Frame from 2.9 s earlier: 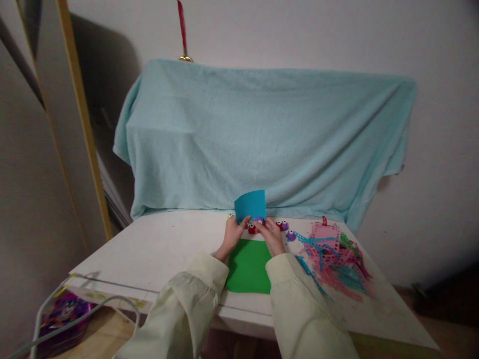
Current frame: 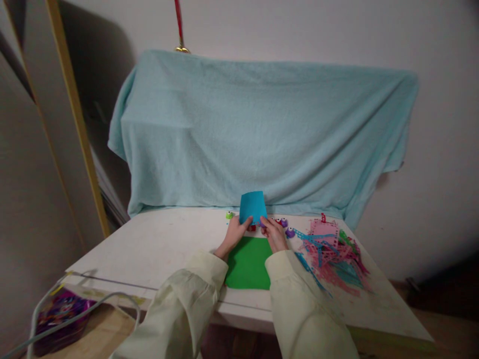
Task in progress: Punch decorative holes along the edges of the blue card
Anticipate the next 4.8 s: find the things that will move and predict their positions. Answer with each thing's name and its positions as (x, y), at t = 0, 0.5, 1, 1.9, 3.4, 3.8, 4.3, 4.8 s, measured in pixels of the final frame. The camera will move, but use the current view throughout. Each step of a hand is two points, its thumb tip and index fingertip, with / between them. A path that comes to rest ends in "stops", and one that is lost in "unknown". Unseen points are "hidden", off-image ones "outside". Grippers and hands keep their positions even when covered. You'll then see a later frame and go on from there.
blue square card: (253, 207) (250, 206) (251, 206) (251, 206) (246, 208) (249, 201) (242, 201) (247, 203)

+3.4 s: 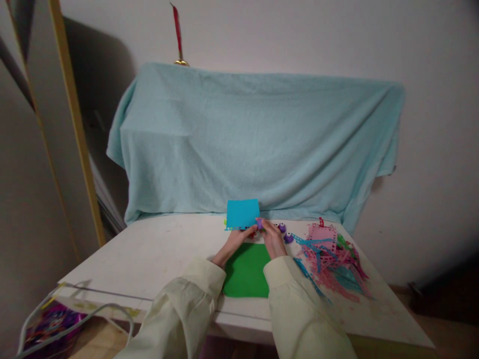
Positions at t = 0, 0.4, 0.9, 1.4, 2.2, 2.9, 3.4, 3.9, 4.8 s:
purple craft punch: (260, 224) (260, 226) (257, 229) (258, 231) (256, 233) (254, 233) (258, 231) stops
left hand: (256, 226)/(256, 230) (252, 222)/(254, 230) (245, 217)/(247, 225) (249, 220)/(250, 227) (251, 224)/(252, 232) (252, 224)/(254, 233) (249, 221)/(249, 228) (250, 222)/(250, 229) (252, 225)/(253, 232)
right hand: (264, 221)/(260, 219) (263, 222)/(260, 219) (260, 222)/(256, 228) (260, 222)/(256, 229) (256, 224)/(252, 232) (255, 225)/(253, 234) (258, 223)/(258, 233) stops

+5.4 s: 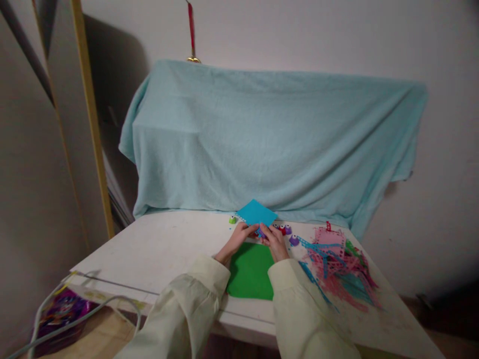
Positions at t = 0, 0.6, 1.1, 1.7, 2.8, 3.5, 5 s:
purple craft punch: (263, 233) (266, 232) (265, 232) (264, 233) (265, 232) (269, 232) (274, 228)
left hand: (259, 226)/(258, 234) (260, 226)/(260, 232) (260, 227)/(260, 232) (260, 227)/(260, 232) (260, 227)/(260, 231) (260, 228)/(261, 232) (256, 222)/(257, 220)
right hand: (263, 226)/(262, 230) (265, 225)/(266, 233) (264, 224)/(266, 233) (263, 225)/(265, 233) (264, 224)/(263, 232) (267, 223)/(269, 234) (281, 219)/(272, 229)

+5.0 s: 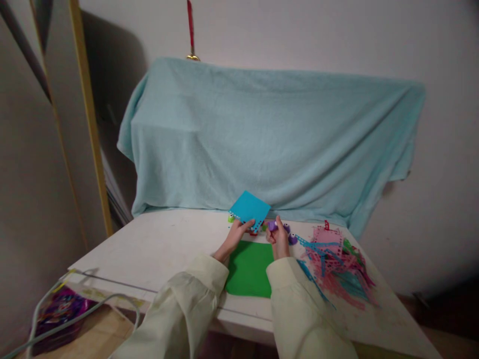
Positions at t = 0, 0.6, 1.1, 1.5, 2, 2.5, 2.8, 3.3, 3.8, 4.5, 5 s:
blue square card: (249, 208) (245, 204) (247, 207) (237, 215) stops
purple craft punch: (272, 226) (272, 228) (271, 227) (266, 223) (253, 230) (248, 227) (243, 234) (241, 234) (254, 222) (256, 222) (269, 219)
left hand: (255, 221)/(256, 219) (255, 220)/(254, 218) (252, 217)/(252, 219) (251, 224)/(260, 223) (250, 224)/(254, 224) (249, 224)/(256, 224) (247, 221)/(259, 218) stops
right hand: (279, 217)/(271, 228) (280, 219)/(266, 227) (275, 218)/(266, 225) (262, 223)/(266, 225) (250, 233)/(253, 226) (250, 229)/(249, 224) (244, 236)/(243, 229) (243, 235)/(242, 228) (253, 225)/(254, 221) (262, 220)/(259, 220) (273, 218)/(269, 218)

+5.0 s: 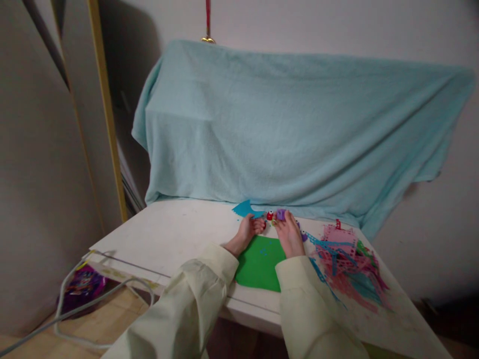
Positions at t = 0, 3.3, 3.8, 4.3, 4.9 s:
blue square card: (246, 209) hidden (257, 214) (254, 211) (250, 197)
purple craft punch: (281, 214) hidden hidden outside (278, 221)

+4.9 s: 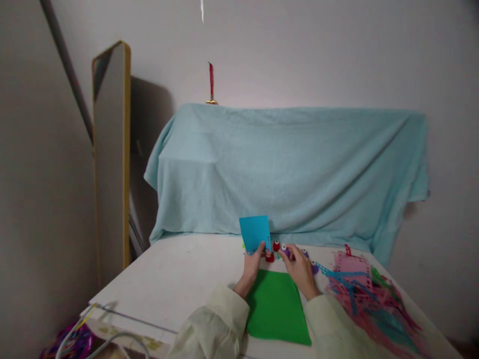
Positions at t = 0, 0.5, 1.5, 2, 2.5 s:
blue square card: (256, 233) (253, 231) (257, 233) (260, 233) (266, 235)
purple craft punch: (285, 251) (279, 262) (274, 264) stops
lime green craft punch: (282, 253) (282, 253) (282, 253) (285, 247) (287, 245)
left hand: (264, 241)/(263, 244) (264, 243)/(259, 240) (263, 245)/(262, 245) (265, 245)/(267, 251) (268, 246)/(270, 254)
right hand: (283, 252)/(284, 249) (276, 261)/(275, 257) (287, 258)/(279, 246) (287, 252)/(285, 244) (289, 248)/(291, 240)

